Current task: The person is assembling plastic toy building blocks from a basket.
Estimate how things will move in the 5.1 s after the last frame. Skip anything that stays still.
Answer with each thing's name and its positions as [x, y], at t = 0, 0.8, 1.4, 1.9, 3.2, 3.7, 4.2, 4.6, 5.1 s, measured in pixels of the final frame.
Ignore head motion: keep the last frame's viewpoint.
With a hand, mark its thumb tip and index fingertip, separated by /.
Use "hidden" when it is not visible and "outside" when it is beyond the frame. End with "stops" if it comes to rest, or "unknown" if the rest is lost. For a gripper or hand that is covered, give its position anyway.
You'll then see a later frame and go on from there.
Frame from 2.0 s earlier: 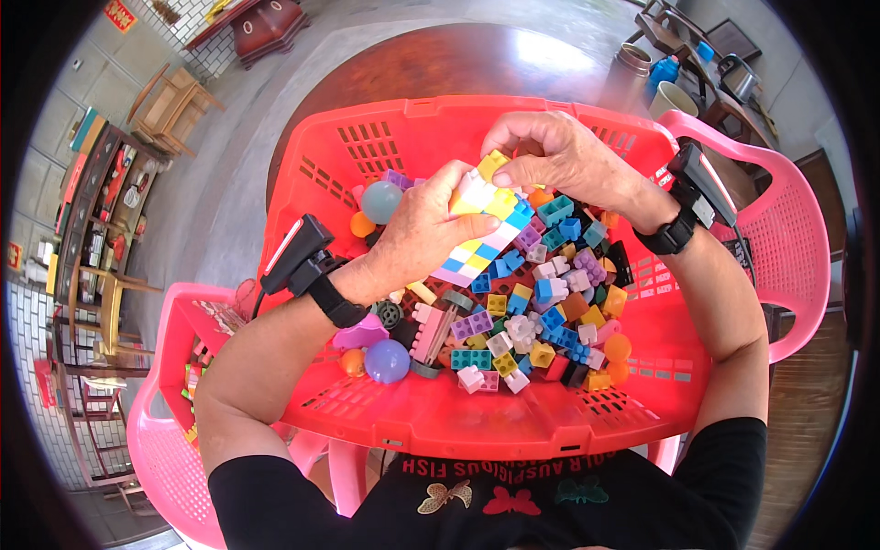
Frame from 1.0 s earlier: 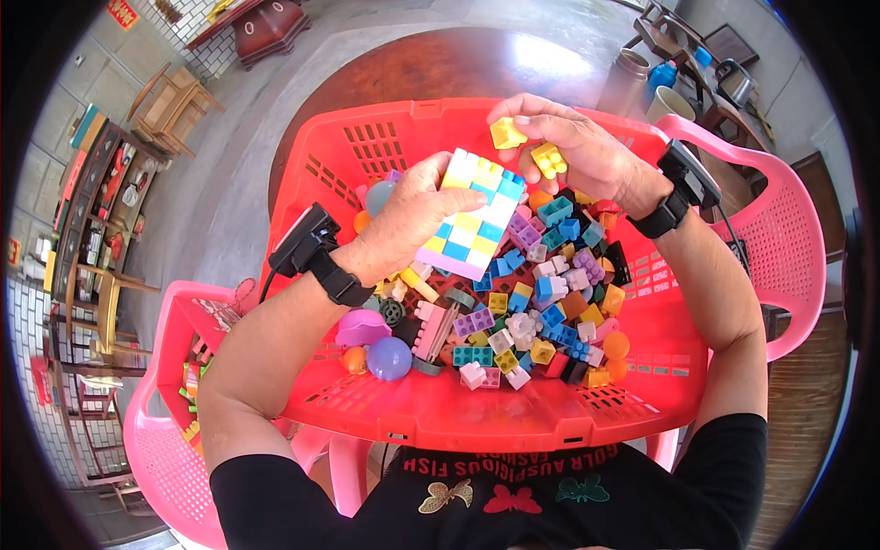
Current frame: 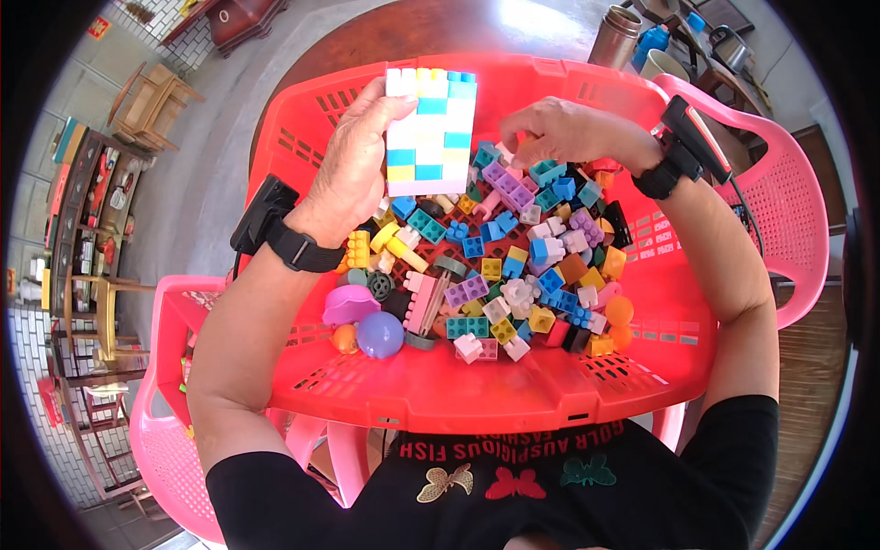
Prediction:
multicolored block wall: [429, 132] [425, 130] [431, 135] [427, 132] [465, 184] [462, 197] [465, 204] [465, 207] [463, 219]
small yellow block: hidden hidden hidden hidden hidden hidden [528, 125] [522, 125] [514, 144]
small blue block: hidden hidden hidden hidden [506, 116] [496, 121] [498, 139] [492, 141] [485, 159]
left hand: [407, 93]/[426, 81] [397, 90]/[419, 81] [406, 91]/[428, 85] [399, 88]/[428, 86] [440, 105]/[479, 125] [485, 176]/[481, 156] [486, 194]/[461, 165] [486, 199]/[461, 172] [484, 214]/[459, 190]
right hand: [516, 160]/[514, 150] [555, 165]/[559, 150] [567, 184]/[568, 171] [568, 195]/[577, 175] [513, 140]/[504, 118] [505, 133]/[485, 116] [512, 155]/[488, 127] [504, 158]/[496, 138] [495, 179]/[490, 160]

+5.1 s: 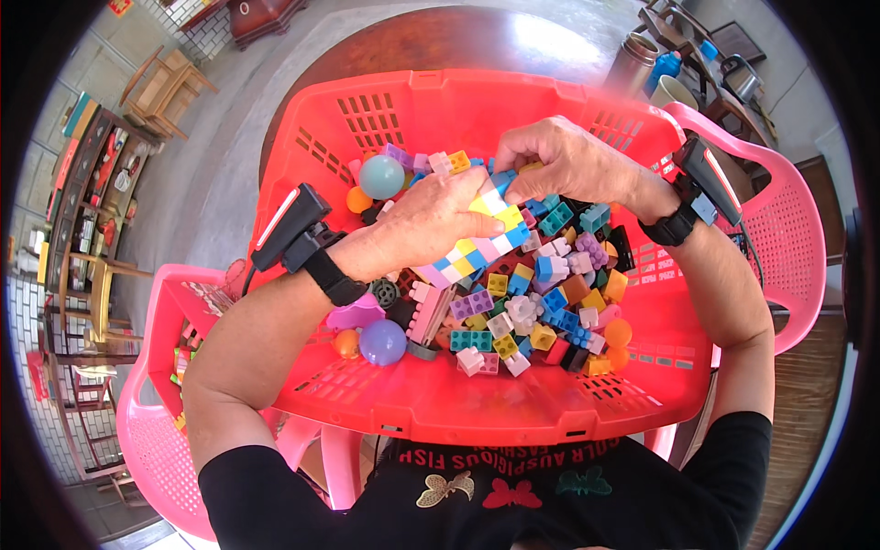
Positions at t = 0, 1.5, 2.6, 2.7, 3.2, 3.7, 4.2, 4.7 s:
multicolored block wall: [474, 236] [464, 184] [440, 148] [446, 151] [441, 142] [450, 150] [453, 154] [464, 172]
small yellow block: [531, 168] [563, 161] hidden hidden hidden hidden hidden [558, 110]
small blue block: [502, 180] [448, 120] [413, 81] [420, 82] [411, 74] [427, 83] [430, 86] [449, 106]
left hand: [496, 233]/[472, 208] [465, 151]/[480, 140] [436, 109]/[443, 97] [439, 112]/[448, 99] [438, 106]/[445, 91] [447, 113]/[455, 100] [455, 113]/[459, 106] [467, 140]/[472, 119]
right hand: [510, 200]/[506, 181] [522, 138]/[501, 144] [518, 181]/[505, 159] [521, 182]/[512, 162] [499, 219]/[461, 205] [503, 219]/[495, 200] [520, 205]/[508, 201] [531, 121]/[534, 104]

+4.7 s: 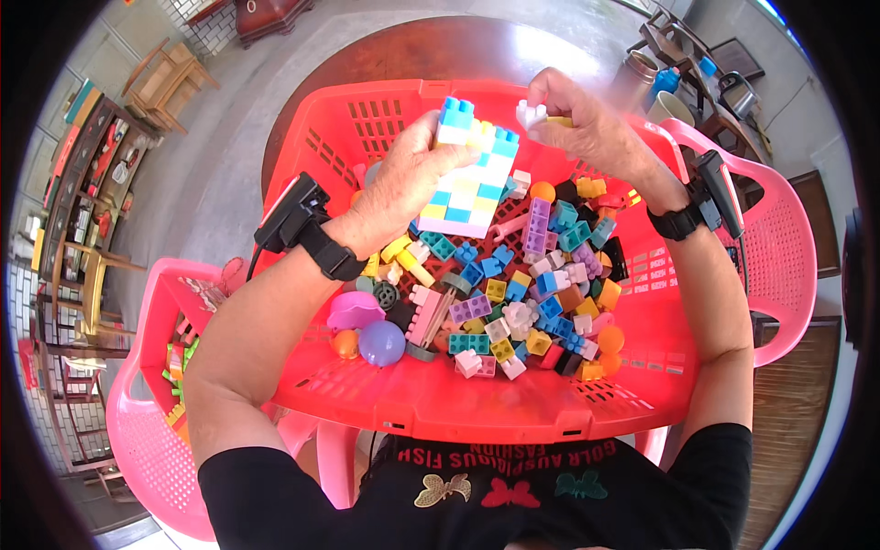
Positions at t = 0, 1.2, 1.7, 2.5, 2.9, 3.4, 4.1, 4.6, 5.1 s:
multicolored block wall: [467, 179] [472, 221] [467, 220] [452, 169] [467, 185] [468, 192] [460, 150] [481, 121] [482, 130]
small yellow block: hidden hidden hidden [532, 142] [514, 128] [510, 148] [489, 94] [511, 71] [509, 80]
small yellow block: [560, 122] [532, 155] [525, 155] [572, 165] [560, 156] hidden hidden [546, 183] [548, 190]
small blue block: [457, 114] [490, 157] [486, 156] [432, 105] [451, 123] [464, 131] [429, 92] [455, 72] [455, 79]
small white block: [531, 114] [510, 168] [503, 173] [459, 107] [479, 126] [490, 141] [459, 93] [484, 70] [483, 78]
left hand: [472, 148]/[477, 128] [502, 214]/[492, 175] [501, 208]/[485, 176] [452, 113]/[468, 120] [472, 137]/[485, 137] [491, 170]/[482, 140] [427, 98]/[456, 99] [474, 168]/[476, 132] [479, 158]/[476, 141]
right hand: [534, 133]/[537, 116] [507, 186]/[507, 170] [499, 182]/[502, 169] [525, 140]/[520, 145] [515, 120]/[507, 120] [503, 156]/[510, 149] [482, 190]/[467, 158] [505, 165]/[487, 129] [504, 172]/[486, 135]

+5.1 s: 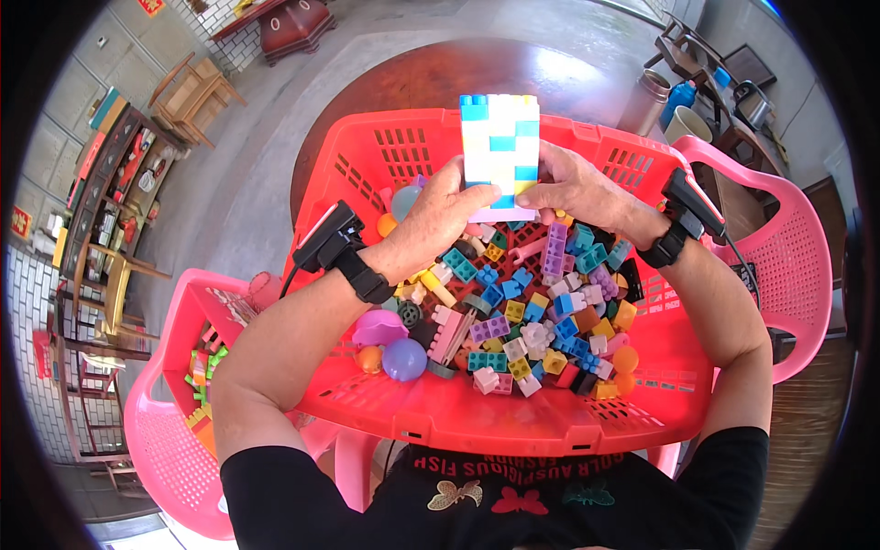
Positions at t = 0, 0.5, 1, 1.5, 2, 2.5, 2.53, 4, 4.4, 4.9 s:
multicolored block wall: [500, 158] [498, 159] [497, 160] [497, 158] [496, 160] [497, 161] [497, 160] [484, 174] [490, 183] [493, 183]
small yellow block: [525, 109] [523, 110] [521, 110] [518, 108] [518, 109] [521, 109] [521, 110] [511, 125] [520, 136] [524, 138]
small blue block: [474, 109] [471, 110] [470, 110] [465, 111] [466, 112] [469, 111] [468, 112] [458, 124] [467, 133] [470, 132]
small white block: [500, 107] [497, 109] [496, 109] [492, 109] [493, 110] [494, 110] [495, 110] [485, 124] [493, 135] [496, 135]
left hand: [498, 186]/[496, 168] [496, 185]/[493, 170] [495, 188]/[499, 170] [496, 205]/[500, 172] [499, 205]/[501, 172] [502, 192]/[501, 170] [501, 188]/[500, 169] [483, 162]/[492, 152] [489, 170]/[499, 160] [492, 172]/[500, 160]
right hand: [522, 199]/[505, 163] [516, 201]/[503, 163] [516, 200]/[502, 164] [519, 197]/[503, 160] [519, 200]/[503, 164] [518, 200]/[504, 166] [517, 201]/[504, 167] [515, 192]/[504, 171] [521, 179]/[512, 166] [526, 164]/[512, 161]

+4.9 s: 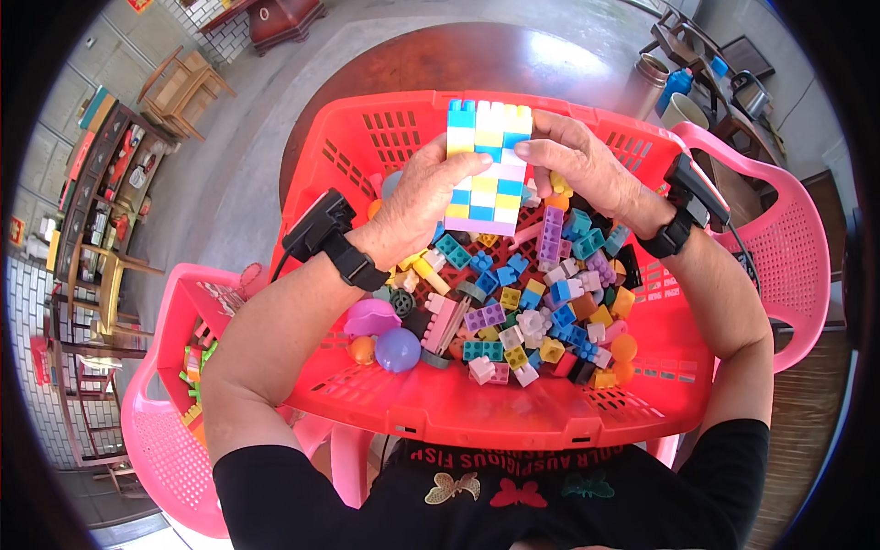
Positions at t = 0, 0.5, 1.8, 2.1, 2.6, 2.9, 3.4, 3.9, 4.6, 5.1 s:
multicolored block wall: [487, 166] [490, 170] [472, 146] [481, 160] [485, 164] [485, 167] [486, 167] [486, 168] [471, 144] [474, 148]
small yellow block: [518, 120] [521, 122] [501, 94] [514, 112] [517, 115] [517, 116] [517, 118] [518, 118] [499, 90] [504, 95]
small yellow block: [560, 183] [561, 181] [559, 192] [561, 185] [559, 187] [563, 182] [561, 181] [556, 195] [549, 213] [552, 210]
small blue block: [462, 114] [466, 116] [441, 94] [456, 107] [460, 111] [460, 112] [460, 113] [461, 113] [440, 91] [444, 95]
small white block: [490, 117] [494, 119] [471, 93] [485, 108] [489, 112] [488, 113] [489, 115] [490, 116] [470, 91] [475, 94]
left hand: [486, 155]/[494, 143] [489, 158]/[496, 145] [470, 135]/[480, 123] [481, 147]/[490, 136] [484, 150]/[491, 139] [484, 150]/[492, 140] [486, 154]/[494, 141] [488, 156]/[496, 143] [468, 130]/[476, 118] [471, 132]/[482, 125]
right hand: [521, 147]/[507, 144] [525, 136]/[507, 143] [510, 172]/[498, 156] [522, 147]/[505, 133] [516, 158]/[507, 144] [524, 142]/[508, 142] [523, 142]/[511, 146] unknown

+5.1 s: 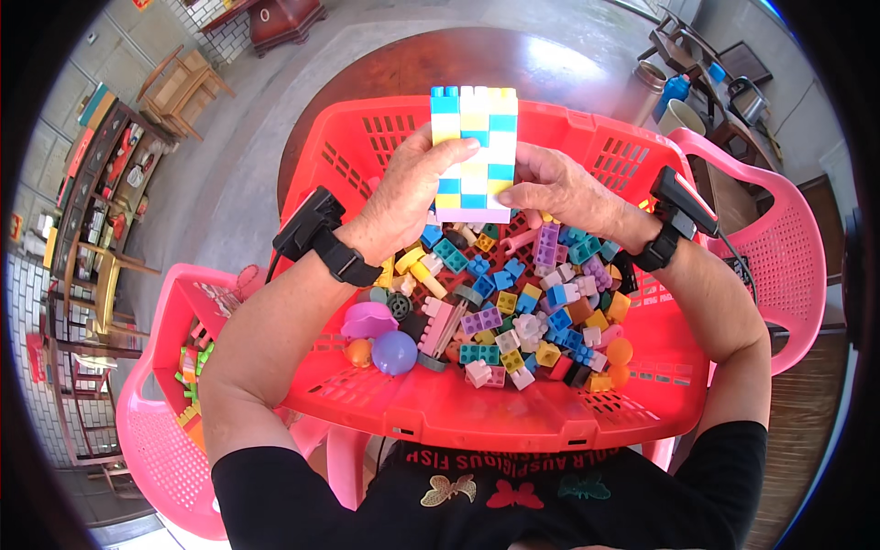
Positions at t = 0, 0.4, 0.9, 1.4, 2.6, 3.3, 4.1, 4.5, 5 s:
multicolored block wall: [473, 154] [493, 127] [494, 124] [493, 126] [491, 135] [488, 133] [479, 122] [486, 127] [488, 132]
small yellow block: [503, 102] [524, 74] [524, 72] [525, 72] [520, 81] [518, 79] [506, 67] [513, 74] [517, 79]
small yellow block: [549, 216] [563, 190] [566, 189] [564, 190] [560, 197] [563, 197] stops
small blue block: [444, 100] [466, 72] [468, 70] [466, 70] [463, 79] [460, 79] [447, 69] [456, 73] [459, 76]
small white block: [474, 100] [496, 72] [497, 71] [496, 71] [492, 79] [489, 78] [477, 67] [485, 72] [488, 77]
left hand: [470, 138]/[480, 130] [467, 168]/[483, 117] [478, 174]/[483, 118] [480, 172]/[487, 123] [466, 146]/[481, 127] [465, 146]/[480, 126] [456, 131]/[475, 118] [458, 135]/[476, 124] [462, 144]/[478, 125]
right hand: [502, 195]/[488, 176] [522, 169]/[500, 142] [526, 163]/[506, 139] [525, 165]/[506, 143] [520, 173]/[501, 148] [521, 166]/[506, 146] [526, 165]/[510, 142] [523, 164]/[509, 149] [520, 160]/[510, 154]

